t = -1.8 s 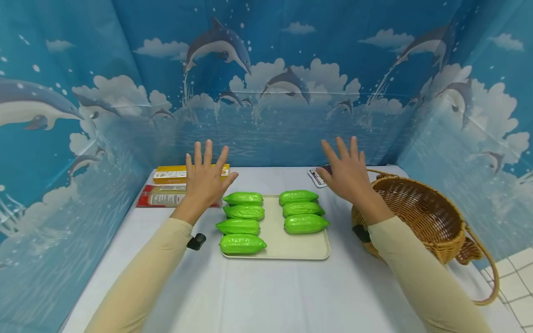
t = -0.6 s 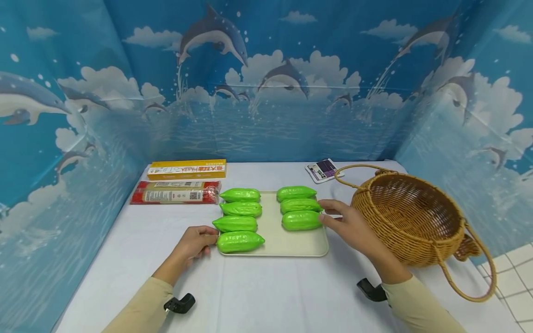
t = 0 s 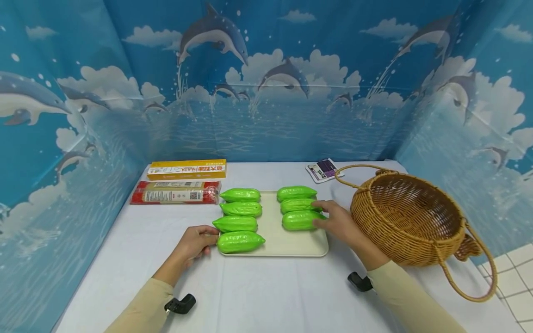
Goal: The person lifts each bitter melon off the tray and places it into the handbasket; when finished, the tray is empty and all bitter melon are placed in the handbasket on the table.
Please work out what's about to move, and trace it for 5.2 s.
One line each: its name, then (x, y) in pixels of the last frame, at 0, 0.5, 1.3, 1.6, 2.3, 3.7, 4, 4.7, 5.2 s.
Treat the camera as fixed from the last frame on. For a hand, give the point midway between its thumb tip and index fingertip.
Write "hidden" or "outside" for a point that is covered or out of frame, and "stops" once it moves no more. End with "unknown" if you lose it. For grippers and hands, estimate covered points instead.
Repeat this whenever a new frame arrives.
green bitter melon: (303, 220) (302, 221) (301, 222) (301, 223) (304, 216) (386, 175) (393, 179) (400, 190) (398, 200)
right hand: (320, 213) (317, 219) (314, 221) (314, 221) (316, 213) (394, 171) (399, 174) (404, 182) (397, 192)

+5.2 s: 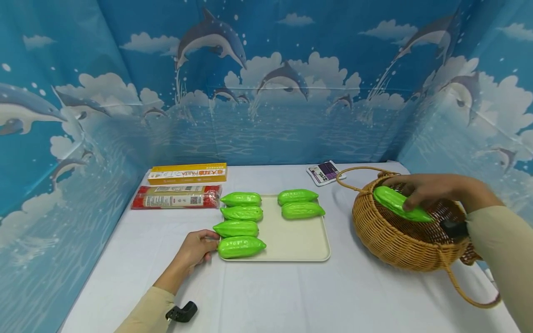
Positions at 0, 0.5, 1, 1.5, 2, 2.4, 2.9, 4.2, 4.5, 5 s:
green bitter melon: (401, 203) (391, 212) (391, 224) hidden hidden hidden hidden hidden hidden hidden
wicker handbasket: (411, 223) (411, 223) (411, 223) (411, 223) (411, 223) (411, 223) (411, 223) (404, 228) (401, 230) (401, 231)
right hand: (400, 195) (389, 202) (388, 210) (385, 214) (387, 214) (394, 197) (403, 213) (380, 228) (375, 231) (376, 232)

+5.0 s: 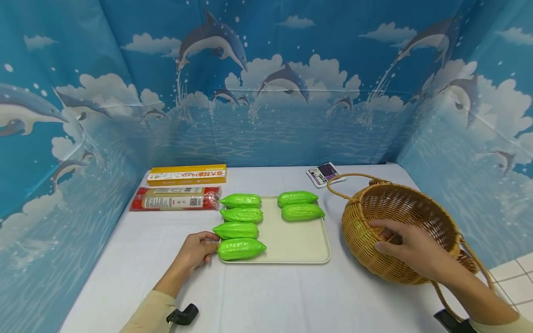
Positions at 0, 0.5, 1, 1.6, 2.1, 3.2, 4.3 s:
green bitter melon: (302, 212) (302, 212) (302, 212) (302, 212) (297, 213) (298, 212) (287, 199)
right hand: (377, 235) (392, 234) (367, 257) (310, 208) (305, 204) (306, 209) (293, 194)

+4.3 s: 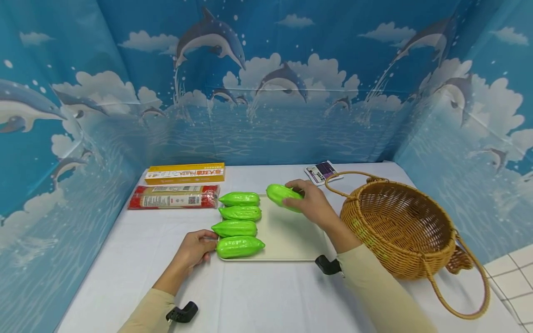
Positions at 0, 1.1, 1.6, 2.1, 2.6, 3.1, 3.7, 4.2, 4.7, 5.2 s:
green bitter melon: (286, 197) (340, 163) (381, 167) (400, 178) (401, 203) (390, 223) (380, 229) stops
right hand: (292, 192) (346, 149) (383, 151) (398, 161) (397, 189) (383, 208) (377, 215) (376, 218) (374, 216) (379, 202)

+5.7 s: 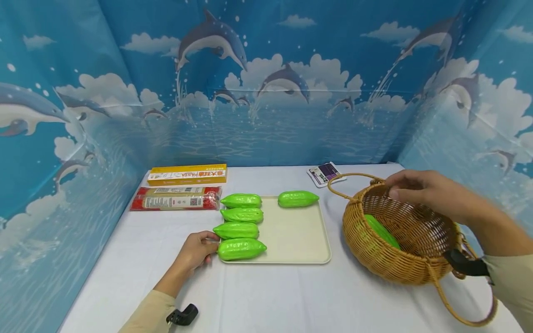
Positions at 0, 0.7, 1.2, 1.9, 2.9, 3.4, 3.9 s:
green bitter melon: (298, 199) (298, 199) (298, 199) (294, 199) (294, 197) (296, 192) (295, 186)
right hand: (395, 188) (336, 195) (306, 193) (300, 182) (301, 197) (303, 191) (302, 186)

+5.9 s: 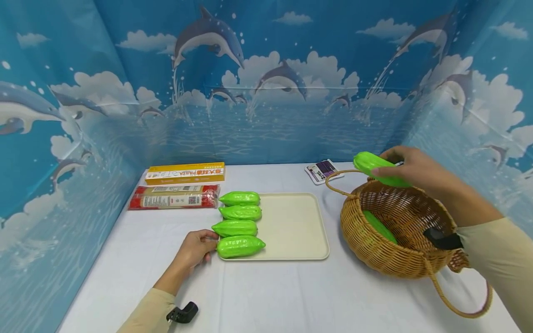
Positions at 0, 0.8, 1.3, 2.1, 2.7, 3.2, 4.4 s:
green bitter melon: (382, 170) (394, 192) (398, 200) (395, 211) (392, 218) stops
right hand: (383, 163) (391, 182) (394, 191) (392, 201) (389, 208) (390, 208) (385, 179)

